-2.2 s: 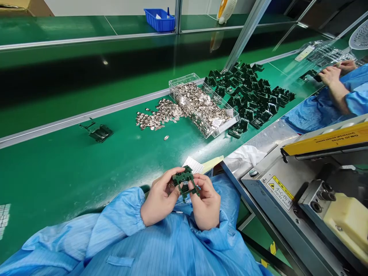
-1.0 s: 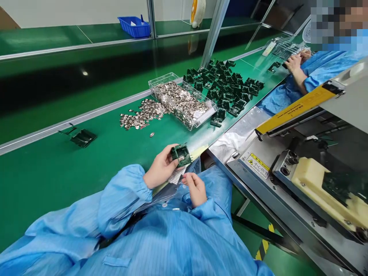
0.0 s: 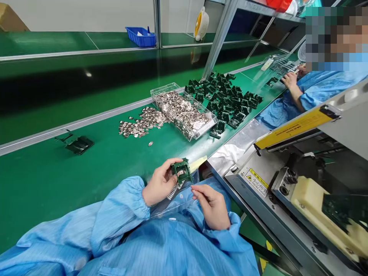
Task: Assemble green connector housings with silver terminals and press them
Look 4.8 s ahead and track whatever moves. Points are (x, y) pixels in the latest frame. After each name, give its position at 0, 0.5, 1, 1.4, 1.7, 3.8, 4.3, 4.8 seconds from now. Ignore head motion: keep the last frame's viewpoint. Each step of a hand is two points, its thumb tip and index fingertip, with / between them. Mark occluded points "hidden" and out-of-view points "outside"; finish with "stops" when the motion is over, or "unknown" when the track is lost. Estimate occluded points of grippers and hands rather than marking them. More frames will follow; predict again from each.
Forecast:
green connector housing: (181, 172) (187, 178) (194, 186) outside outside (363, 217) (363, 217) hidden
green connector housing: (337, 211) (337, 211) (337, 211) (337, 211) (355, 205) (227, 194) (136, 87) (122, 77)
left hand: (179, 174)/(182, 162) (184, 181)/(187, 169) (185, 188)/(195, 174) (332, 224)/(337, 185) outside (225, 204)/(240, 189) (142, 95)/(138, 87) (133, 84)/(116, 71)
right hand: (194, 191)/(189, 189) (187, 180)/(186, 182) (191, 197)/(204, 170) outside outside unknown

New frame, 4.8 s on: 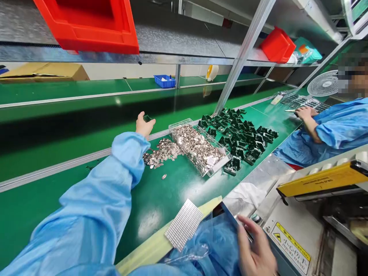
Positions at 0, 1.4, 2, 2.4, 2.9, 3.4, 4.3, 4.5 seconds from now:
green connector housing: (148, 119) (155, 120) stops
green connector housing: hidden (174, 220) (172, 196) (176, 211) (177, 215) (179, 220) (182, 228) (185, 238)
left hand: (155, 123)/(144, 113) (178, 229)/(184, 203) (172, 206)/(167, 185) (175, 209)/(177, 199) (173, 217)/(181, 203) (175, 217)/(182, 205) (180, 230)/(184, 212) (183, 239)/(188, 219)
right hand: (229, 221)/(227, 212) (192, 217)/(193, 221) (181, 216)/(179, 220) (186, 221)/(186, 224) (183, 223)/(183, 225) (184, 223)/(185, 228) (184, 230)/(190, 231) (186, 239)/(193, 242)

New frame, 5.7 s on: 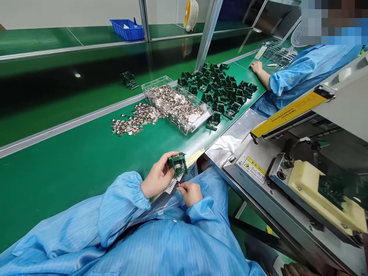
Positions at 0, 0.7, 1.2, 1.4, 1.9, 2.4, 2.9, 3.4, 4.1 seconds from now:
green connector housing: (338, 189) (338, 189) (338, 189) (338, 189) (339, 185) (223, 167) (224, 177) (221, 182) (222, 184)
green connector housing: (177, 164) (180, 169) (192, 184) (239, 207) outside (351, 195) stops
right hand: (177, 186)/(178, 191) (183, 171)/(182, 174) (187, 190)/(199, 167) (239, 235)/(254, 195) outside (351, 201)/(360, 191) outside outside outside/(367, 269)

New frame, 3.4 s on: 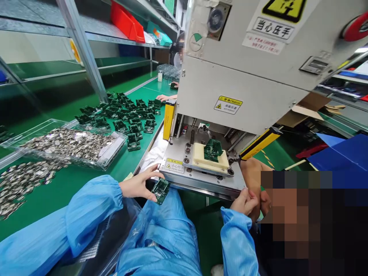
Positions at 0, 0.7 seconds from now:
right hand: (245, 189)/(248, 191) (244, 180)/(244, 182)

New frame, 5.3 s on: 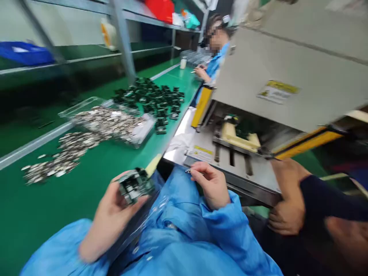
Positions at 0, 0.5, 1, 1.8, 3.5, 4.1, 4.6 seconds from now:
green connector housing: (136, 186) (138, 190) (141, 190) (139, 192) (124, 177) (124, 178) (126, 182)
left hand: (146, 197)/(136, 178) (142, 198)/(137, 175) (137, 195)/(138, 177) (135, 196)/(137, 179) (131, 177)/(124, 168) (122, 182)/(120, 169) (125, 187)/(127, 171)
right hand: (190, 170)/(191, 172) (148, 190)/(149, 192) (145, 188)/(147, 196) (143, 193)/(147, 194) (140, 184)/(147, 191) (126, 178)/(127, 181) (127, 195)/(132, 164)

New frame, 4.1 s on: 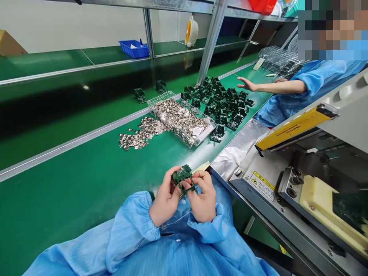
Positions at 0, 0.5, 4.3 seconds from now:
green connector housing: (183, 179) (188, 187) hidden
left hand: (181, 183)/(180, 168) (186, 192)/(188, 175) outside
right hand: (186, 181)/(185, 184) (188, 202)/(198, 173) (154, 132)/(156, 133)

